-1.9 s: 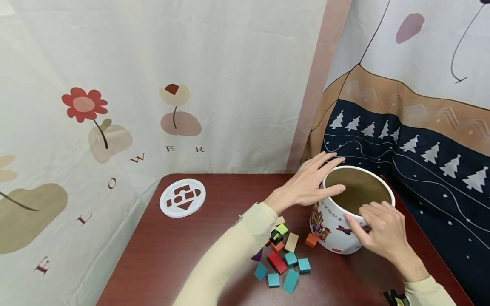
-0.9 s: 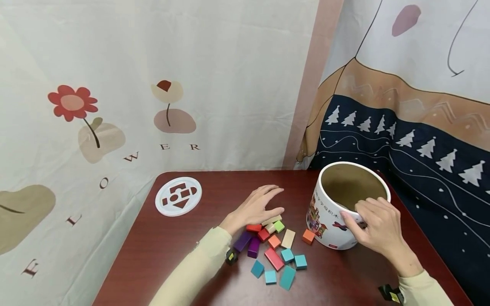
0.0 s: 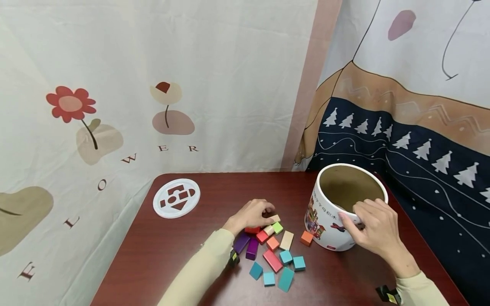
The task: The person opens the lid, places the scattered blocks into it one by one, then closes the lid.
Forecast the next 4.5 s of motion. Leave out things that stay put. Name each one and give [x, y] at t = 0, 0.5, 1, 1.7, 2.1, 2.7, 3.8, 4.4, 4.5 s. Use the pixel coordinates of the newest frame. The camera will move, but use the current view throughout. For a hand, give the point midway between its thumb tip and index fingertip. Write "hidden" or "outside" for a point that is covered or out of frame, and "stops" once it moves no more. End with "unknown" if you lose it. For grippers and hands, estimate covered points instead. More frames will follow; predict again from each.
long natural wood block: [273, 219] [270, 215] [268, 216] [268, 210] [270, 196] [288, 173] [346, 165] [351, 174] [350, 175]
left hand: [268, 216] [265, 215] [263, 217] [263, 211] [267, 196] [286, 172] [343, 164] [348, 174] [347, 175]

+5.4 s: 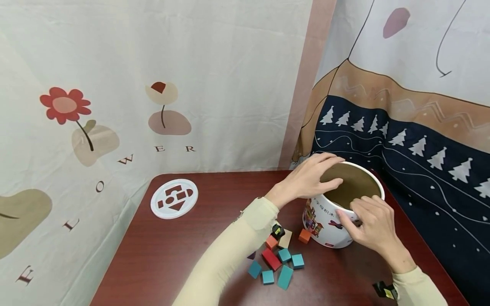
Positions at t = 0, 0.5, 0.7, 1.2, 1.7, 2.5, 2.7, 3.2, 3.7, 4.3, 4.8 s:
red-orange rectangular block: [251, 228] [251, 228] [251, 228] [251, 228] [251, 228] [250, 227] [251, 228] [250, 228] [250, 220] [262, 196] [277, 182]
left hand: [337, 172] [306, 173] [294, 176] [265, 197] [250, 220] [248, 228] [249, 229] [248, 229] [247, 220] [259, 196] [275, 181]

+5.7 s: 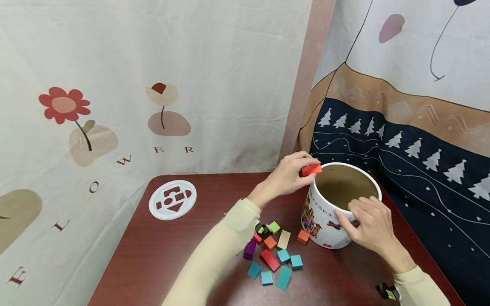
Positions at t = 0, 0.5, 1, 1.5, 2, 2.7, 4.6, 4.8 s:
red-orange rectangular block: [312, 170] [334, 175] [345, 187] hidden hidden hidden hidden hidden
left hand: [311, 170] [333, 176] [342, 177] [343, 174] [312, 169] [278, 192] [261, 229] [261, 228]

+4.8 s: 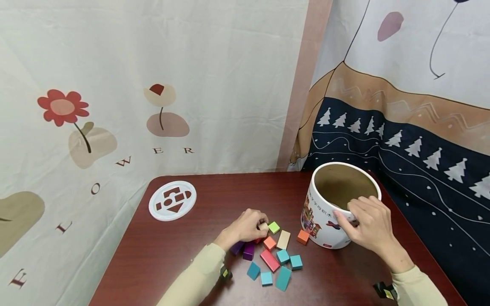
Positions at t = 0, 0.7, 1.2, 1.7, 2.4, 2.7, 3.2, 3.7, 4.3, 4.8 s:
small natural wood cube: [263, 227] [263, 220] [265, 205] [275, 190] [302, 173] [314, 171] [333, 174] [343, 177] hidden hidden
left hand: [260, 228] [259, 222] [262, 207] [273, 191] [300, 173] [313, 172] [332, 174] [342, 178] [348, 178] [349, 177]

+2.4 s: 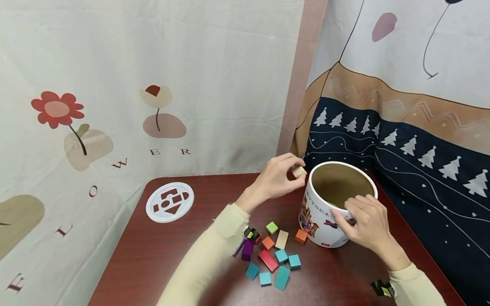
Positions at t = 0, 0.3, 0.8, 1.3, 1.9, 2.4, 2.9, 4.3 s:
small natural wood cube: [299, 173] [311, 171] [330, 174] [339, 177] hidden hidden hidden hidden
left hand: [297, 173] [310, 172] [329, 174] [339, 177] [345, 177] [346, 176] [327, 173] [273, 219]

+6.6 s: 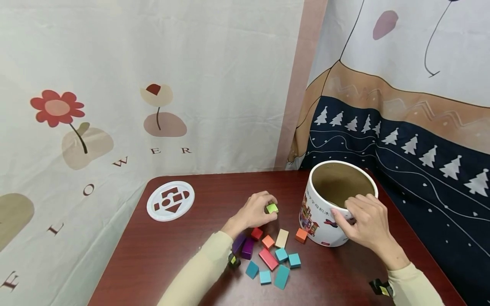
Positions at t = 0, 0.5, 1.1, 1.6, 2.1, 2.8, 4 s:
lime green cube: [272, 208] [277, 196] [291, 179] [308, 172] [326, 171] [335, 175] hidden
left hand: [269, 210] [275, 197] [290, 180] [307, 172] [325, 172] [334, 176] [333, 171]

